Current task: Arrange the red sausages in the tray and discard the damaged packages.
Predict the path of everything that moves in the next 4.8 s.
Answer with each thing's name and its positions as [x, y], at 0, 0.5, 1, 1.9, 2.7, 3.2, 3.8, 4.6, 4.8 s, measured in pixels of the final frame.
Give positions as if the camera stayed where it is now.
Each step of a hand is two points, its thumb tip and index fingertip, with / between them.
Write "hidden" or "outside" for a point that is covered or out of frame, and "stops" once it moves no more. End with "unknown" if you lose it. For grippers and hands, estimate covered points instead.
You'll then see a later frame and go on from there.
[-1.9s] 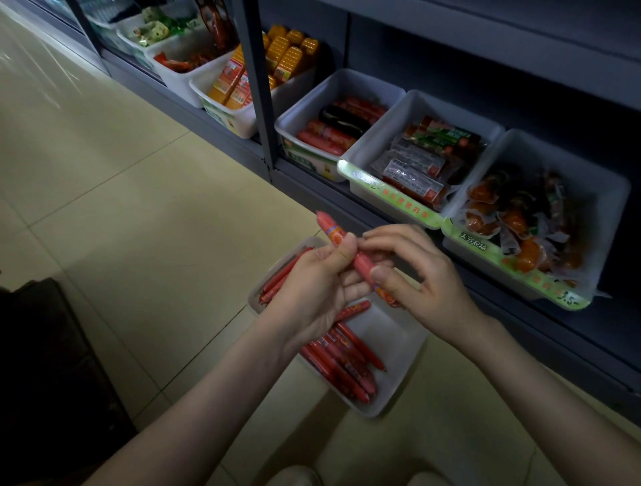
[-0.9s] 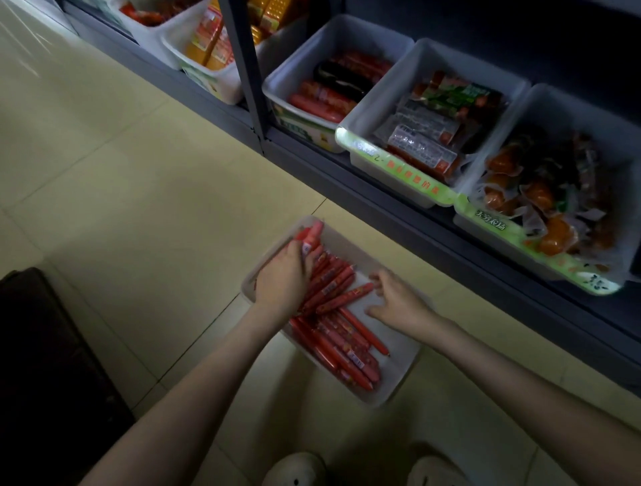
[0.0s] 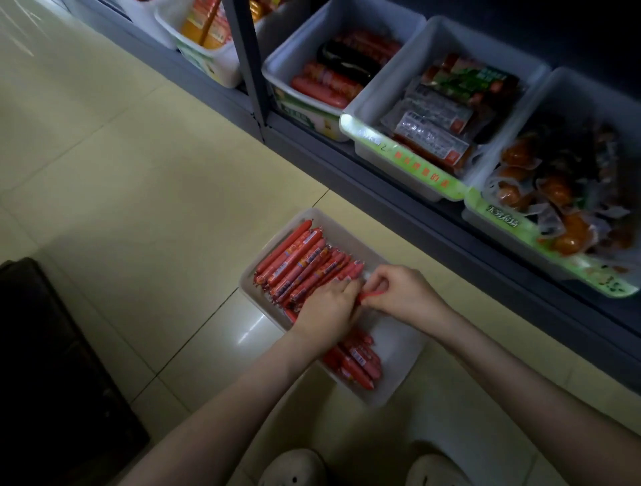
red sausage stick: [369, 293] [397, 287] [393, 294] [358, 266] [377, 243] [312, 268] [312, 268] hidden hidden
red sausage stick: hidden hidden hidden hidden hidden [350, 326] [351, 335] [377, 266] [385, 272]
left hand: [364, 307]/[359, 284] [395, 272]/[396, 275] [382, 274]/[386, 263] [348, 229]/[367, 238] [358, 276]/[332, 233] [299, 295]/[295, 292] [315, 295]/[307, 282] [371, 269]/[368, 252] [372, 272]/[371, 252]
right hand: [360, 303]/[366, 294] [386, 283]/[385, 263] [367, 305]/[373, 274] [364, 300]/[348, 259] [393, 226]/[390, 219] [340, 347]/[349, 319] [355, 373]/[351, 345] [374, 277]/[365, 259] [380, 282]/[375, 262]

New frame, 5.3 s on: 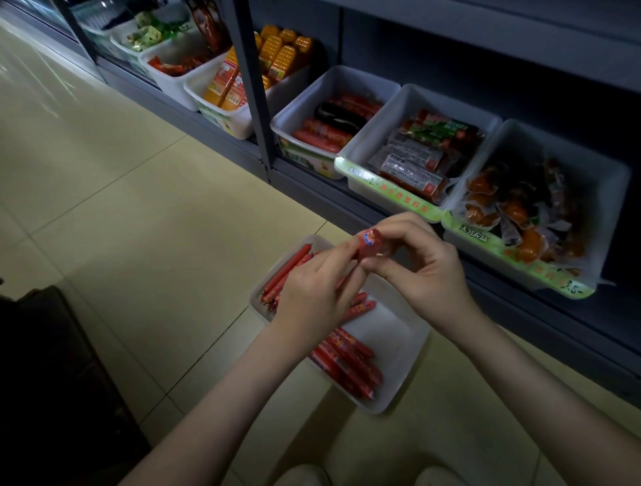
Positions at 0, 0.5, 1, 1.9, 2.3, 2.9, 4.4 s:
red sausage stick: [367, 243] [358, 252] [341, 255] [306, 296] [306, 296] hidden hidden
red sausage stick: hidden hidden hidden [343, 342] [356, 298] [359, 268] [373, 268]
left hand: [365, 256]/[359, 237] [350, 244]/[361, 248] [335, 245]/[348, 254] [332, 319]/[336, 311] [352, 304]/[346, 305] [356, 272]/[359, 260] [375, 261]/[403, 274]
right hand: [360, 257]/[359, 234] [355, 263]/[350, 240] [348, 268]/[348, 232] [343, 355]/[346, 346] [358, 300]/[358, 295] [367, 273]/[366, 254] [369, 272]/[350, 245]

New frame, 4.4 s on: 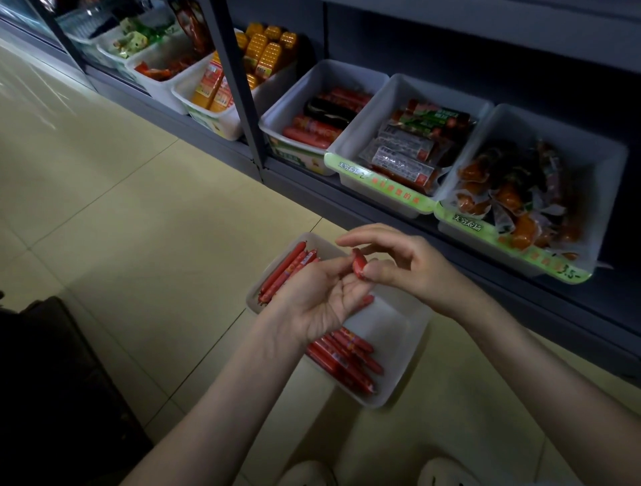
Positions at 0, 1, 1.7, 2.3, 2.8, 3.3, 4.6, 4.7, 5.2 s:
red sausage stick: [360, 264] [309, 282] [302, 289] hidden hidden hidden hidden hidden hidden
red sausage stick: hidden [347, 340] [358, 325] [357, 258] [358, 249] [337, 249] [314, 274] [316, 273] [315, 282]
red sausage stick: hidden hidden hidden hidden hidden hidden [352, 347] [352, 347] [354, 328]
left hand: [362, 257]/[390, 268] [310, 295]/[292, 291] [340, 331]/[349, 308] [361, 278]/[361, 272] [355, 263]/[364, 256] [332, 245]/[350, 243] [311, 280]/[298, 276] [316, 292]/[303, 278] [310, 309]/[310, 287]
right hand: [353, 268]/[335, 241] [351, 365]/[354, 340] [364, 327]/[369, 327] [346, 260]/[342, 240] [345, 257]/[337, 229] [339, 268]/[334, 237] [350, 327]/[348, 297] [353, 354]/[351, 330] [364, 332]/[369, 338]

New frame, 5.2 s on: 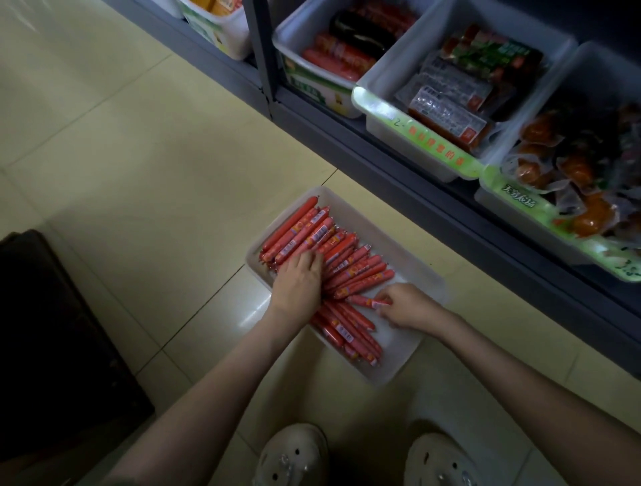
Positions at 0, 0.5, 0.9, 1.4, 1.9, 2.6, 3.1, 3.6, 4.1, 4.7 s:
red sausage stick: [366, 302] [399, 257] [410, 270] [362, 237] [376, 245] [331, 244] [326, 259] hidden hidden hidden
red sausage stick: hidden hidden hidden hidden [367, 329] [358, 312] [376, 267] [413, 260] [398, 269] [389, 254]
left hand: [317, 275]/[318, 250] [387, 256]/[385, 240] [390, 252]/[393, 234] [362, 215]/[394, 235] [380, 232]/[407, 250] [324, 251]/[313, 255] [392, 289]/[386, 260] [417, 260]/[437, 259] [414, 253]/[427, 283] [403, 271]/[395, 273]
right hand: [374, 305]/[378, 311] [400, 250]/[401, 241] [419, 249]/[424, 230] [387, 260]/[394, 191] [368, 248]/[361, 230] [359, 319]/[367, 322] [383, 262]/[387, 257] [417, 227]/[393, 206] [379, 234]/[388, 247] [381, 239]/[392, 241]

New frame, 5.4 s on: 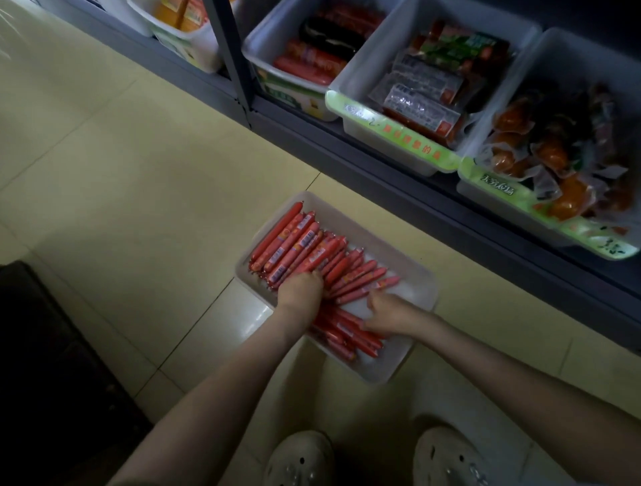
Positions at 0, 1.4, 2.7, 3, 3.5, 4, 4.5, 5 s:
red sausage stick: [353, 321] [403, 235] [370, 219] [326, 252] [324, 253] hidden hidden hidden
red sausage stick: hidden hidden hidden [360, 324] [349, 321] [374, 258] [380, 234] [390, 232]
left hand: [326, 282]/[316, 276] [384, 231]/[392, 207] [367, 242]/[361, 232] [324, 270]/[315, 263] [332, 278]/[322, 264] [363, 273]/[348, 268] [389, 245]/[370, 220] [390, 236]/[384, 223]
right hand: [359, 325]/[366, 314] [387, 252]/[390, 213] [363, 213]/[362, 193] [373, 274]/[375, 243] [360, 345]/[367, 332] [360, 268]/[363, 259] [389, 229]/[377, 214] [372, 247]/[368, 202]

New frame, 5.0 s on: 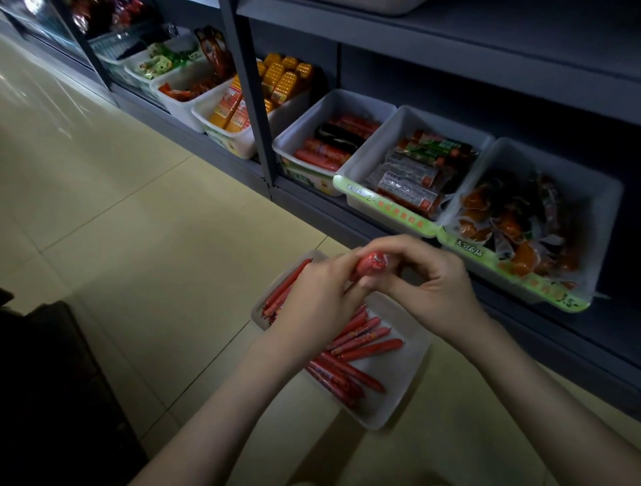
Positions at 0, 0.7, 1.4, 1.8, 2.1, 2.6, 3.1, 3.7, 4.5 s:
red sausage stick: [370, 264] [353, 280] [350, 266] [318, 298] [318, 297] hidden hidden hidden hidden
red sausage stick: [355, 373] [355, 373] [355, 373] [340, 362] [344, 351] [360, 285] [362, 279] [364, 269] [349, 280]
left hand: [374, 272]/[371, 266] [363, 265]/[379, 275] [345, 284]/[339, 292] [317, 306]/[296, 316] [317, 312]/[305, 305] [371, 302]/[371, 302] [378, 300]/[378, 302] [362, 278]/[352, 277] [346, 260]/[360, 277]
right hand: [359, 273]/[357, 246] [346, 287]/[338, 270] [365, 258]/[369, 239] [364, 385]/[362, 369] [363, 358]/[364, 358] [364, 274]/[358, 264] [360, 288]/[354, 264] [366, 275]/[360, 253] [349, 295]/[345, 265]

